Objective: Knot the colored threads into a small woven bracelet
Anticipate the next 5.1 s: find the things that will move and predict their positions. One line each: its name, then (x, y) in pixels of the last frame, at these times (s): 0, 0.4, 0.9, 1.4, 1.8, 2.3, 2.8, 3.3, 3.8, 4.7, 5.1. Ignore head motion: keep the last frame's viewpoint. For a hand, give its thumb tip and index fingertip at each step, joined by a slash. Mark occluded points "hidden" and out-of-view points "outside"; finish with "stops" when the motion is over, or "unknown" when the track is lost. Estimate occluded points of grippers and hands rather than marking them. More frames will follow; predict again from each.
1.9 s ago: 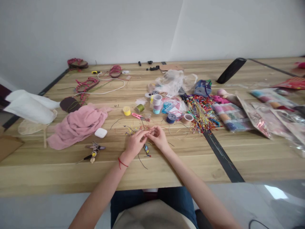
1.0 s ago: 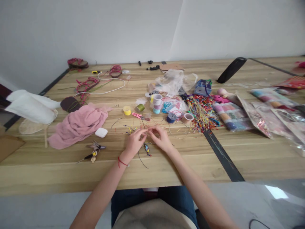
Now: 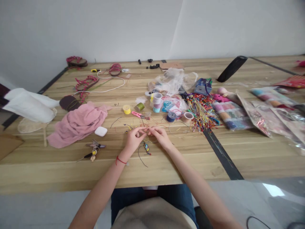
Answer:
left hand: (146, 134)/(146, 129) (147, 133)/(146, 129) (146, 134)/(146, 129) (146, 135)/(146, 130) (147, 134)/(147, 130) (146, 135)/(147, 129) (141, 133)/(145, 128) stops
right hand: (150, 129)/(149, 135) (149, 129)/(150, 136) (146, 132)/(146, 130) (146, 133)/(147, 130) (147, 133)/(148, 130) (151, 130)/(153, 125) (146, 135)/(148, 127) (143, 138)/(142, 137) (144, 136)/(144, 137) (145, 135)/(150, 133) (143, 136)/(150, 131)

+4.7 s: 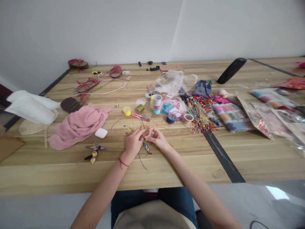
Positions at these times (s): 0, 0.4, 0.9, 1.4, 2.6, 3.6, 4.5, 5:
right hand: (145, 137)/(151, 135) (144, 138)/(150, 133) (146, 135)/(151, 130) (146, 134)/(149, 130) (147, 137)/(145, 136) stops

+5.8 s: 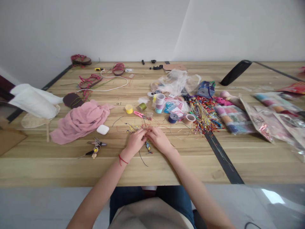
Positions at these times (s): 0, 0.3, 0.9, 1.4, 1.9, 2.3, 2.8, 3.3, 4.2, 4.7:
right hand: (147, 136)/(145, 136) (146, 135)/(145, 136) (146, 135)/(144, 135) (147, 135)/(145, 136) (146, 135)/(144, 134) (154, 128)/(152, 129) (154, 128)/(154, 129) (151, 129)/(151, 131) (148, 137)/(144, 137) (151, 131)/(150, 131)

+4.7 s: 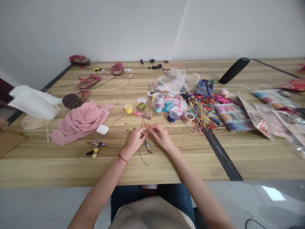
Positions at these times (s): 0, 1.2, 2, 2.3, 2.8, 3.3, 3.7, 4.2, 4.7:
right hand: (150, 131)/(149, 131) (150, 130)/(150, 129) (147, 135)/(155, 132) (147, 135)/(155, 132) (146, 136)/(154, 132) (146, 134)/(154, 130) (147, 133)/(148, 127) (149, 135)/(144, 128) (148, 131)/(146, 130)

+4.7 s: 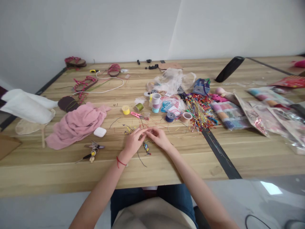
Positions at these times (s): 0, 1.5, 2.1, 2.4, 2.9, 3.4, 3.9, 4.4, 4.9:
right hand: (146, 132)/(145, 131) (150, 129)/(148, 133) (145, 132)/(148, 128) (146, 132)/(148, 125) (146, 133)/(146, 132) (145, 135)/(147, 131) (145, 136)/(148, 128) stops

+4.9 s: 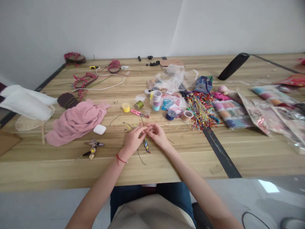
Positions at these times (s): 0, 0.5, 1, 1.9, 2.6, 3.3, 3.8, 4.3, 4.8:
right hand: (146, 131)/(147, 126) (146, 130)/(149, 127) (146, 131)/(149, 126) (146, 131)/(148, 124) (146, 133)/(146, 126) (145, 133)/(143, 134) (150, 126)/(150, 128) stops

